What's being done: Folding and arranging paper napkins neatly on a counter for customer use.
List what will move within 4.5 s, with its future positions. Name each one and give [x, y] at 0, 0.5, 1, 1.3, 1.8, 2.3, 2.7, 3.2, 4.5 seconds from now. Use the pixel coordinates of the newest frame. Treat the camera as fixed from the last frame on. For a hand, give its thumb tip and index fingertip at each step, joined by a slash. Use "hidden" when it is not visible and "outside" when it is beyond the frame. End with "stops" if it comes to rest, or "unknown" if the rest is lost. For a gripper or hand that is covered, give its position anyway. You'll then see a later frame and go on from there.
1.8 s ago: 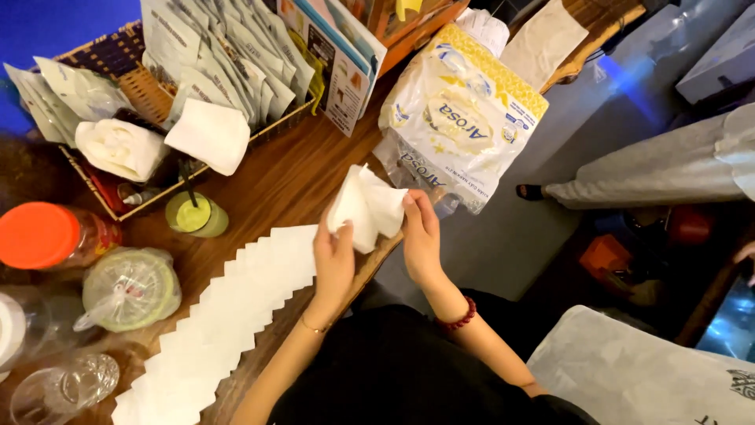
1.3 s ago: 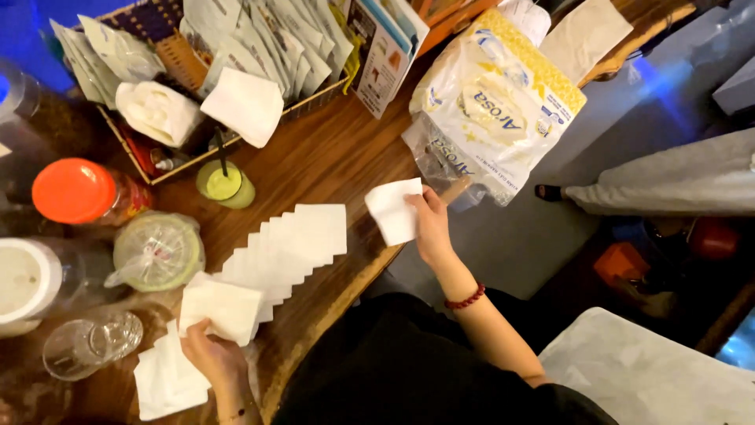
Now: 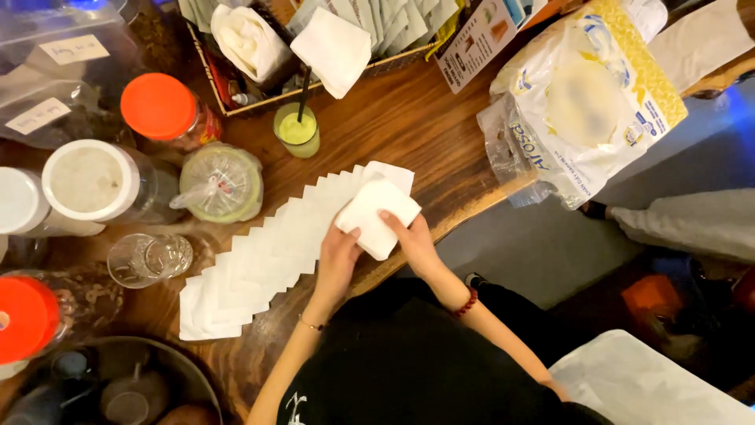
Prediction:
small stack of white napkins: [377, 217] [417, 208] [419, 189] [418, 190] [368, 265] [368, 265] [368, 265] [368, 265] [446, 184]
single white napkin: hidden hidden hidden hidden [428, 161] [395, 175] [396, 174] [397, 176] [414, 163]
left hand: [353, 226]/[352, 202] [378, 219]/[385, 196] [389, 224]/[391, 199] [394, 226]/[393, 199] [341, 248]/[357, 234] [361, 244]/[366, 209] [362, 242]/[365, 213] [365, 230]/[366, 193] [409, 199]/[406, 172]
right hand: [388, 211]/[384, 195] [413, 205]/[438, 184] [405, 224]/[408, 218] [406, 222]/[408, 218] [426, 181]/[432, 179] [374, 201]/[379, 204] [371, 200]/[378, 204] [410, 180]/[407, 179] [428, 199]/[437, 190]

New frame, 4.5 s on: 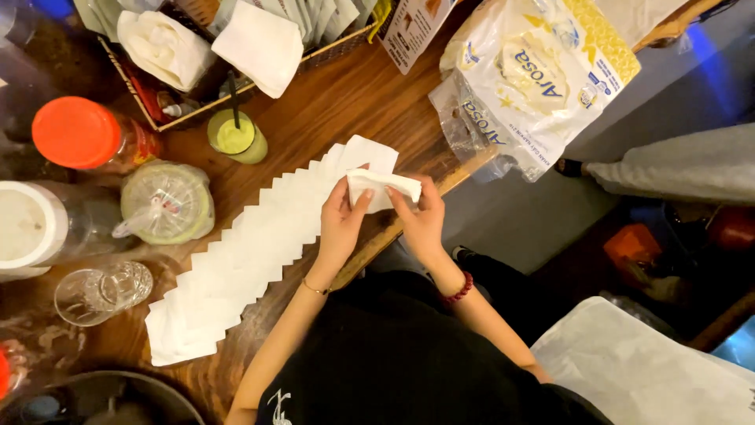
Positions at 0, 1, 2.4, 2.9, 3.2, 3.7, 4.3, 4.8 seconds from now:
small stack of white napkins: [382, 189] [432, 154] [377, 144] [382, 136] [383, 136] [408, 107] [397, 128] [401, 129]
left hand: [370, 194]/[365, 167] [395, 173]/[394, 147] [345, 187]/[338, 172] [346, 186]/[340, 170] [347, 185]/[343, 170] [353, 189]/[354, 180] [354, 190]/[355, 179] [357, 190]/[357, 174]
right hand: [391, 192]/[400, 182] [430, 162]/[430, 153] [376, 157]/[383, 132] [364, 181]/[370, 172] [366, 175]/[369, 171] [425, 143]/[427, 141] [379, 176]/[377, 169] [380, 171]/[382, 166]

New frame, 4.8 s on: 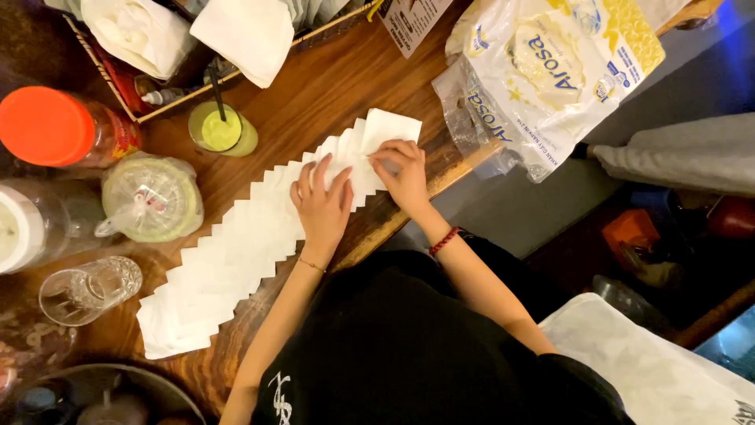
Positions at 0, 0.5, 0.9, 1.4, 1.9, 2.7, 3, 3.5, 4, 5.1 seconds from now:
small stack of white napkins: [392, 133] [420, 102] [398, 126] [399, 126] [398, 122] [410, 122] [407, 122] [432, 98] [414, 116] [459, 90]
left hand: [347, 185]/[347, 168] [361, 183]/[358, 160] [363, 185]/[366, 160] [362, 184]/[363, 155] [363, 186]/[371, 152] [366, 185]/[374, 154] [367, 184]/[377, 151] [370, 186]/[379, 153] [371, 184]/[379, 151] [385, 172]/[392, 144]
right hand: [372, 163]/[374, 158] [432, 134]/[434, 130] [382, 162]/[382, 152] [382, 160]/[382, 151] [404, 142]/[402, 139] [395, 155]/[394, 147] [394, 152]/[394, 145] [440, 125]/[444, 120] [402, 150]/[403, 144] [459, 115]/[461, 108]

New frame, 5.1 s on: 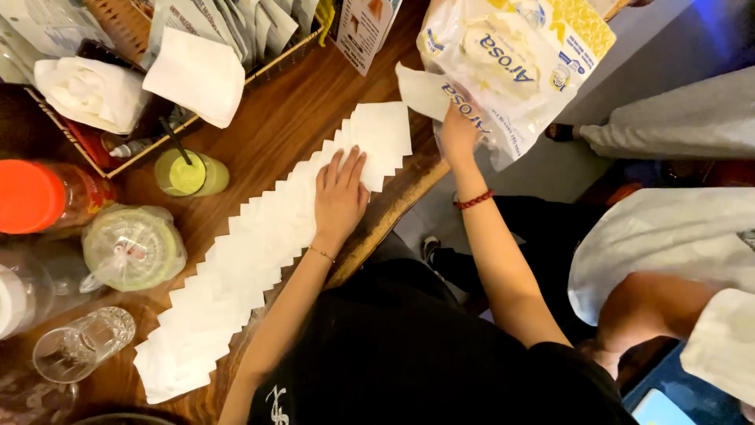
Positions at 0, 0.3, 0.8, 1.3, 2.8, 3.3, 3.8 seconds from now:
small stack of white napkins: [422, 92] [390, 114] [391, 112] hidden hidden hidden hidden
left hand: [360, 183]/[362, 155] [360, 184]/[361, 154] [359, 180]/[361, 150] [383, 170]/[383, 136] unknown
right hand: [426, 116]/[426, 109] [378, 146]/[379, 140] [380, 147]/[384, 141] [398, 155]/[403, 132] [395, 143]/[411, 112] [400, 142]/[408, 110] [336, 194]/[338, 166]

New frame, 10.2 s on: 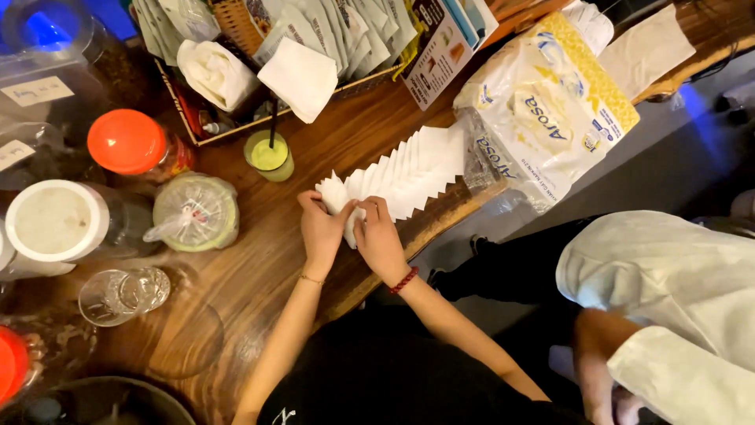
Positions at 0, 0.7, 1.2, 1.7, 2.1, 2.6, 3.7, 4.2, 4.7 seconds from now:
overlapping bunch of white napkins: [389, 183] [398, 178] [412, 163] [412, 162] [420, 154] [415, 158] [400, 178] [390, 174] [389, 189]
left hand: [354, 203]/[320, 197] [356, 192]/[326, 179] [383, 180]/[352, 165] [386, 183]/[359, 171] [403, 169]/[380, 163] [396, 192]/[390, 185] [410, 184]/[405, 171] [409, 181]/[399, 163] [384, 187]/[387, 177]
right hand: [354, 222]/[359, 207] [351, 228]/[367, 206] [377, 207]/[391, 189] [396, 193]/[406, 179] [402, 192]/[412, 166] [409, 185]/[414, 166] [411, 190]/[406, 169] [413, 189]/[418, 169] [400, 198]/[405, 180]

